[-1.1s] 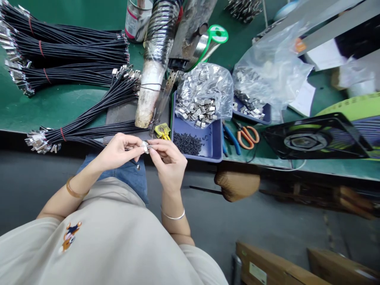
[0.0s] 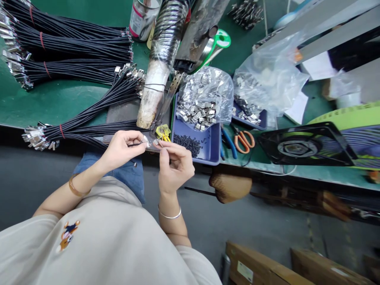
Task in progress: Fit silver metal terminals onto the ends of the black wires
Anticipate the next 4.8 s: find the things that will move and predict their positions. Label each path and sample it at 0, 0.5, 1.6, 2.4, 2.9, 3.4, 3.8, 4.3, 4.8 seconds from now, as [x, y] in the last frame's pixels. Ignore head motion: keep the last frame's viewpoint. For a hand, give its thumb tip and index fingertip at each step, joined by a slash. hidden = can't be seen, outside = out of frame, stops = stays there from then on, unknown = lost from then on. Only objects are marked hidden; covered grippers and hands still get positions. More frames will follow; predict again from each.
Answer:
left hand: [149, 148]/[147, 150] [150, 139]/[148, 142] [148, 140]/[151, 142] [149, 141]/[151, 145] [148, 141]/[152, 144] [147, 143]/[149, 144] [148, 138]/[150, 139] [148, 141]/[150, 141] [147, 142]/[151, 141]
right hand: [160, 149]/[159, 150] [154, 147]/[151, 152] [155, 145]/[155, 150] [156, 145]/[155, 149] [155, 147]/[155, 153] [155, 145]/[156, 151] [154, 142]/[153, 146] [156, 145]/[156, 151] [155, 145]/[156, 152]

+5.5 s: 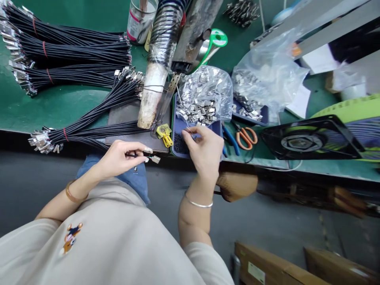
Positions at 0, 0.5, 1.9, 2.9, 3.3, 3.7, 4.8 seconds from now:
black wire with silver terminal: [141, 154] [139, 148] [143, 150] [141, 150] [141, 151] [141, 152] [142, 143]
left hand: [146, 158]/[151, 155] [148, 155]/[149, 153] [146, 151]/[143, 158] [144, 152]/[141, 158] [144, 152]/[140, 158] [144, 153]/[141, 159] [150, 144]/[150, 148]
right hand: [183, 131]/[183, 136] [178, 134]/[180, 136] [155, 148]/[153, 154] [158, 143]/[155, 155] [156, 145]/[154, 156] [153, 146]/[154, 159] [158, 144]/[160, 150]

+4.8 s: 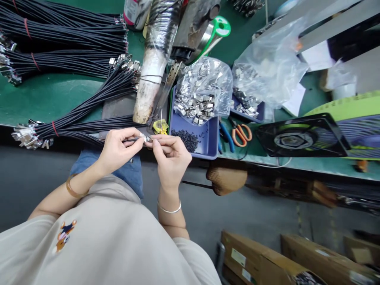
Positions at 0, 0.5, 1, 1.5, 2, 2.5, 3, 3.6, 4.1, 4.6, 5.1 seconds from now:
black wire with silver terminal: [137, 139] [138, 138] [138, 136] [139, 134] [138, 137] [121, 150] [130, 130] [140, 153] [136, 141] [139, 143] [136, 140]
thin metal pick tool: hidden hidden hidden hidden hidden [190, 149] [187, 129] [185, 120] hidden hidden hidden
left hand: [145, 140]/[145, 145] [146, 139]/[147, 142] [146, 137]/[148, 141] [149, 135]/[148, 141] [146, 138]/[145, 143] [131, 150]/[132, 152] [132, 132]/[132, 135] [144, 152]/[144, 159] [150, 145]/[143, 150] [155, 148]/[146, 153] [146, 145]/[145, 145]
right hand: [153, 140]/[156, 146] [153, 139]/[155, 144] [154, 138]/[156, 142] [154, 137]/[154, 142] [154, 135]/[154, 139] [183, 181]/[179, 179] [199, 123]/[198, 126] [192, 130]/[189, 131] [168, 149]/[168, 151] [152, 147]/[150, 147] [155, 146]/[153, 144]

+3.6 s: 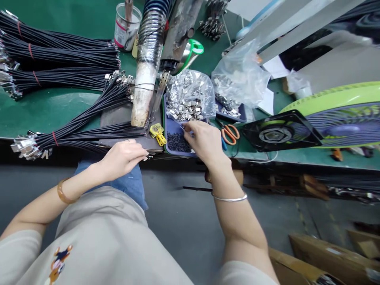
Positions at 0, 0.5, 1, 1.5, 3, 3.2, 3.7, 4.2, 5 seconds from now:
black wire with silver terminal: [141, 156] [137, 144] [139, 146] [136, 143] [139, 142] [139, 143] [141, 140] [140, 137] [140, 137]
left hand: [145, 155]/[145, 162] [150, 146]/[143, 153] [156, 148]/[147, 155] [147, 147]/[146, 148] [147, 142]/[150, 146] [144, 142]/[147, 147] [142, 139]/[146, 144] [144, 136]/[147, 139] [146, 137]/[148, 140]
right hand: [186, 132]/[184, 134] [168, 149]/[169, 150] [152, 149]/[150, 149] [155, 148]/[153, 146] [154, 145]/[154, 147] [154, 143]/[154, 147] [153, 142]/[155, 146] [152, 138]/[154, 142] [152, 139]/[152, 143]

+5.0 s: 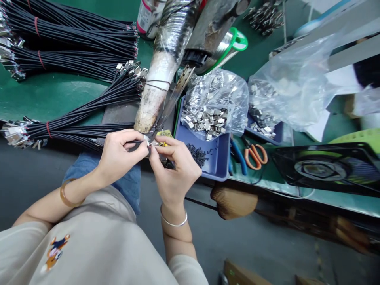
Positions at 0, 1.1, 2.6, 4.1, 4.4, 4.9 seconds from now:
black wire with silver terminal: [139, 142] [136, 147] [123, 184] [134, 156] [134, 157] [132, 151]
left hand: [146, 144]/[148, 148] [143, 148]/[145, 148] [134, 197]/[126, 200] [143, 162]/[137, 161] [144, 164]/[141, 166] [144, 156]/[145, 160]
right hand: [153, 148]/[152, 153] [150, 150]/[148, 153] [193, 145]/[193, 152] [149, 153]/[146, 162] [154, 153]/[150, 159] [183, 165]/[188, 152]

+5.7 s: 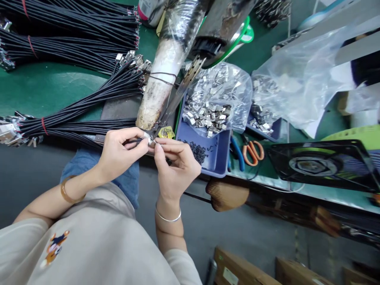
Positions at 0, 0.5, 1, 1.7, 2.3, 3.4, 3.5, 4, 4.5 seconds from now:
black wire with silver terminal: [138, 140] [139, 142] [120, 150] [139, 177] [133, 149] [136, 145] [136, 143] [139, 141] [138, 145]
left hand: [147, 141]/[149, 145] [147, 143]/[149, 148] [130, 153]/[133, 152] [139, 176]/[141, 181] [146, 157]/[142, 159] [147, 148]/[147, 154] [147, 145]/[146, 152] [149, 141]/[150, 146] [147, 147]/[149, 151]
right hand: [157, 145]/[156, 148] [155, 148]/[155, 150] [211, 148]/[215, 152] [201, 134]/[197, 135] [153, 155]/[150, 157] [155, 153]/[156, 157] stops

